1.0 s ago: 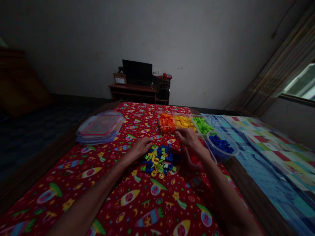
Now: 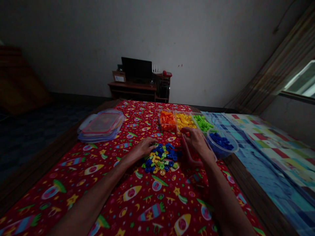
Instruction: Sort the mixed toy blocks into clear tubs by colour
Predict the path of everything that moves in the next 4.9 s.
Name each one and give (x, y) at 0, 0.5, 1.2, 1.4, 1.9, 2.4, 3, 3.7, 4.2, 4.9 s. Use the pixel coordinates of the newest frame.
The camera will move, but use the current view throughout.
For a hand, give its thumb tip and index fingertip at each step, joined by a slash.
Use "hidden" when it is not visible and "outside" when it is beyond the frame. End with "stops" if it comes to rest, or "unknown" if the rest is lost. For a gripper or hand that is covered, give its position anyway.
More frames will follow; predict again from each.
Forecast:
bunch of blue toy blocks: hidden hidden hidden hidden hidden (166, 144) (192, 128) hidden hidden hidden
bunch of blue toy blocks: hidden hidden hidden hidden hidden hidden hidden hidden (166, 148) (175, 134)
left hand: (155, 146)/(158, 143) (156, 146)/(157, 143) (155, 152)/(158, 150) (154, 149)/(157, 147) (162, 153)/(164, 150) (160, 142)/(161, 137) (164, 139)/(165, 136) (149, 139)/(152, 137) (159, 150)/(163, 147) (160, 138)/(160, 135)
right hand: (184, 134)/(180, 131) (190, 131)/(187, 128) (170, 151)/(166, 148) (171, 151)/(166, 145) (172, 148)/(166, 142) (169, 144)/(163, 139) (191, 131)/(188, 127) (197, 127)/(193, 125) (170, 152)/(164, 148) (174, 140)/(172, 131)

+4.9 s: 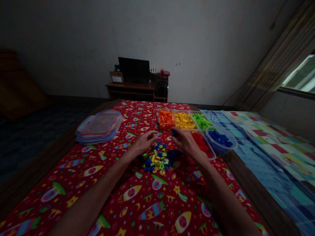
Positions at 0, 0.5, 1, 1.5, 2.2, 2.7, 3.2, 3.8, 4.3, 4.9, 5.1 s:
bunch of blue toy blocks: (174, 132) (167, 139) (169, 137) (217, 126) hidden hidden hidden hidden hidden hidden hidden
bunch of green toy blocks: hidden hidden hidden hidden hidden hidden hidden hidden (160, 145) (163, 140) (186, 125)
left hand: (159, 138)/(159, 134) (166, 140)/(166, 141) (160, 144)/(162, 143) (154, 140)/(156, 139) (177, 170)/(182, 165) (147, 141)/(149, 140) (148, 148)/(153, 145) (150, 146)/(150, 146) (153, 142)/(150, 139) (160, 142)/(158, 137) (155, 138)/(154, 136)
right hand: (173, 138)/(170, 130) (167, 144)/(162, 136) (168, 143)/(164, 134) (214, 129)/(215, 122) (194, 128)/(190, 126) (170, 148)/(169, 151) (162, 155)/(158, 152) (162, 149)/(159, 147) (163, 148)/(157, 144) (164, 143)/(161, 140) (185, 127)/(183, 125)

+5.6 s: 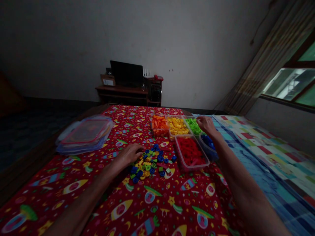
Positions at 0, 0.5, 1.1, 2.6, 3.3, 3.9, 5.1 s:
bunch of green toy blocks: hidden hidden (159, 152) (194, 128) (199, 119) hidden hidden
left hand: (142, 153)/(144, 151) (145, 153)/(145, 153) (145, 151)/(147, 151) (136, 142)/(136, 145) (135, 145)/(136, 146) stops
right hand: (198, 121)/(196, 120) (155, 152)/(151, 150) (159, 152)/(156, 150) (193, 130)/(190, 127) (200, 120)/(197, 117) (197, 125)/(192, 125) (192, 124)/(188, 122)

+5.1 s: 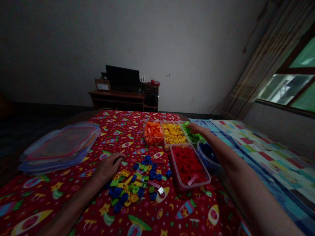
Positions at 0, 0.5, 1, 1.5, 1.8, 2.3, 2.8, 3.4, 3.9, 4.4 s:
pile of mixed toy blocks: (135, 184) (135, 184) (135, 184) (135, 184) (135, 184) (133, 188) (145, 180) (141, 193) (135, 202) (135, 202)
left hand: (123, 159)/(125, 160) (123, 159)/(125, 160) (123, 159)/(125, 160) (123, 159)/(126, 159) (123, 159)/(126, 160) (119, 184)/(120, 164) (154, 188)/(147, 158) (141, 157)/(147, 152) (145, 167)/(147, 159) (137, 164)/(139, 159)
right hand: (190, 131)/(185, 128) (187, 130)/(182, 127) (193, 131)/(187, 129) (198, 134)/(192, 133) (189, 136)/(180, 132) (151, 176)/(153, 161) (154, 177)/(155, 163) (159, 151)/(154, 148) (157, 163)/(155, 161) (152, 164)/(152, 163)

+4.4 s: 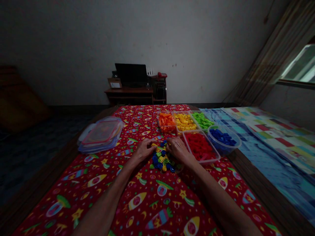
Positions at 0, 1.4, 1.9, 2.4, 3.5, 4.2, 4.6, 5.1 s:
bunch of yellow toy blocks: (154, 146) (158, 143) (163, 145) hidden hidden hidden hidden hidden
left hand: (156, 146)/(157, 143) (161, 145)/(162, 143) (163, 143)/(163, 138) (150, 143)/(153, 141) (161, 153)/(163, 152) (162, 158)/(160, 159) (163, 161)/(160, 161) (163, 162)/(161, 162)
right hand: (168, 146)/(168, 146) (161, 142)/(159, 144) (161, 138)/(161, 142) unknown

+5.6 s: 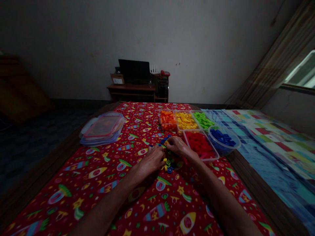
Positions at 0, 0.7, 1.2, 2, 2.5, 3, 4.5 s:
bunch of yellow toy blocks: (166, 144) (163, 142) (171, 136) hidden hidden hidden hidden
left hand: (164, 161)/(163, 161) (162, 143)/(163, 142) (159, 139)/(161, 133) (158, 144)/(161, 143) (159, 170)/(162, 165) (157, 151)/(158, 149) (154, 146)/(156, 145)
right hand: (168, 145)/(169, 148) (163, 141)/(161, 139) (167, 135)/(168, 134) (183, 124)/(178, 124) (172, 156)/(171, 158) (167, 160)/(164, 160) (176, 132)/(174, 136)

